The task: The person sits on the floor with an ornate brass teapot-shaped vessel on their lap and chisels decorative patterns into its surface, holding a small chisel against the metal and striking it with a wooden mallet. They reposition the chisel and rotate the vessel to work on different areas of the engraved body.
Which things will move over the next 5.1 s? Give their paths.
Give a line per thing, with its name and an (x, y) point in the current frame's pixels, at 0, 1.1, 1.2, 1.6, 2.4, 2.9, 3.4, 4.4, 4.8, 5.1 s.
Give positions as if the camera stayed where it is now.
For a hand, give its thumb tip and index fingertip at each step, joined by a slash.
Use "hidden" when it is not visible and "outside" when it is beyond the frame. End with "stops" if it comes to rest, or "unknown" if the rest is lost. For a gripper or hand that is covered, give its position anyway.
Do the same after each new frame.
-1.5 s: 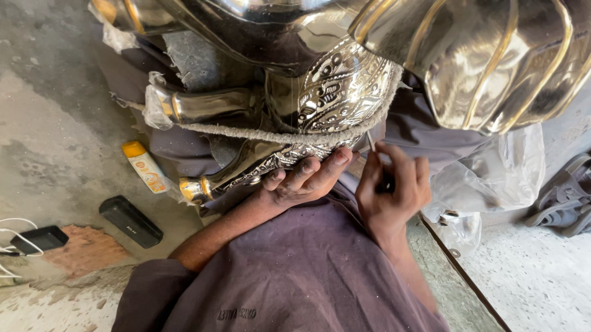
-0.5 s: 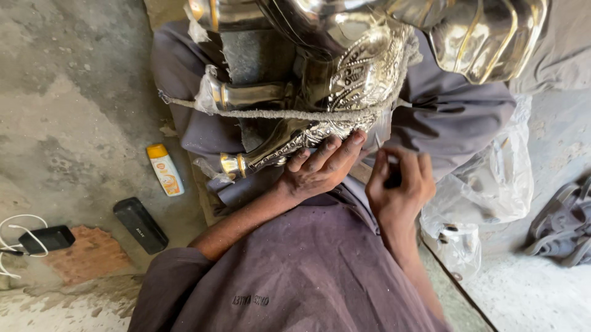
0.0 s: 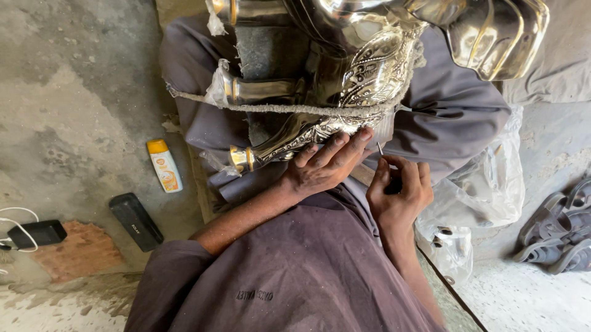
small metal chisel: (385, 161) (391, 153) (387, 160) (387, 161) (384, 186) (300, 195) (256, 159) (341, 100) hidden hidden
flat wooden mallet stick: (364, 174) (364, 174) (364, 174) (364, 174) (364, 174) (358, 165) (375, 176) (471, 78) (384, 94) (394, 90)
left hand: (360, 150)/(363, 125) (360, 149)/(366, 126) (362, 149)/(367, 125) (362, 148)/(367, 124) (356, 207)/(355, 181) (294, 199)/(296, 180) (280, 164)/(264, 148) (337, 118)/(344, 90) (335, 122)/(346, 97) (335, 120)/(342, 93)
right hand: (386, 152)/(389, 151) (389, 144)/(392, 147) (388, 151)/(391, 152) (388, 151)/(391, 151) (390, 187)/(405, 181) (351, 178)/(367, 154) (381, 196)/(399, 184) (489, 136)/(514, 121) (484, 128)/(481, 117) (494, 126)/(488, 117)

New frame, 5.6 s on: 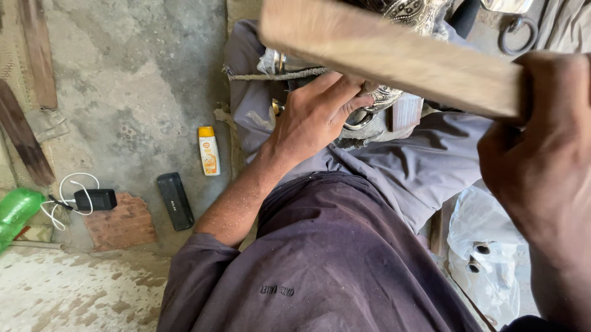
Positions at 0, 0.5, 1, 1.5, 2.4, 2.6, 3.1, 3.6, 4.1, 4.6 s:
flat wooden mallet stick: (425, 66) (426, 67) (425, 60) (427, 61) (422, 52) (475, 36) (457, 32) (432, 22) (387, 50) (358, 45)
left hand: (367, 103)/(371, 76) (369, 104)/(370, 78) (369, 103)/(367, 74) (374, 97)/(366, 76) (377, 92)/(364, 71) (377, 88)/(362, 71) (371, 84)/(357, 73) (370, 81)/(356, 71) (361, 84)/(350, 79) (357, 84)/(349, 70)
right hand: (507, 94)/(516, 63) (507, 105)/(514, 80) (512, 105)/(518, 71) (531, 93)/(525, 73) (554, 84)/(529, 51) (554, 82)/(531, 46) (534, 72)/(513, 36) (524, 55)/(508, 20) (502, 66)/(504, 44) (516, 69)/(513, 46)

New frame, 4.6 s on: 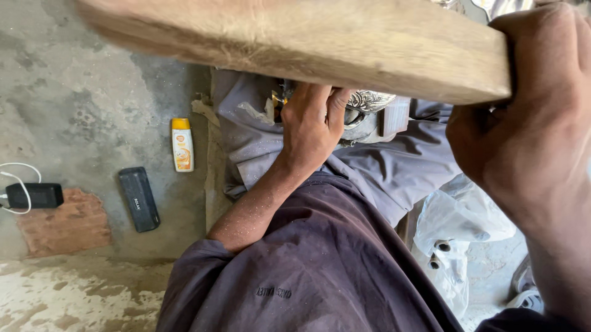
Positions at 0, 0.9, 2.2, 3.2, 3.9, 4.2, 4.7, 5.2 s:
small metal chisel: hidden hidden hidden (317, 101) (415, 120) (394, 127) (389, 128) (389, 129)
flat wooden mallet stick: (360, 48) (390, 66) (371, 85) (321, 137) (471, 141) (448, 161) (418, 143) (438, 163)
left hand: (350, 86)/(344, 72) (350, 94)/(342, 85) (341, 106)/(334, 95) (333, 108)/(326, 104) (389, 111)/(419, 110) (378, 117)/(389, 119) (370, 121)/(389, 117) (368, 121)/(393, 121)
right hand: (498, 85)/(500, 63) (506, 94)/(504, 79) (463, 92)/(480, 93) (439, 87)/(464, 96) (408, 178)/(435, 182) (372, 183)/(399, 179) (365, 166)/(386, 171) (369, 161)/(382, 167)

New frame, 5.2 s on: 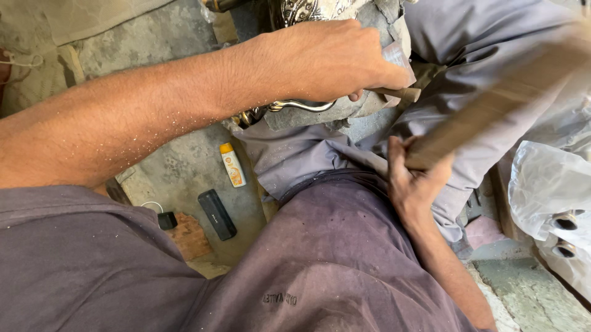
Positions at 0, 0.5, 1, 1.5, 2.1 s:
flat wooden mallet stick: (489, 109) (505, 127) (504, 139) (507, 142) (438, 87)
left hand: (362, 92)/(391, 80) (364, 88)/(408, 85) (362, 82)/(407, 81) (360, 79)/(410, 79) (352, 78)/(396, 73)
right hand: (394, 134)/(411, 136) (405, 128)/(424, 132) (408, 129)/(428, 133) (413, 132)/(435, 138) (406, 135)/(437, 131)

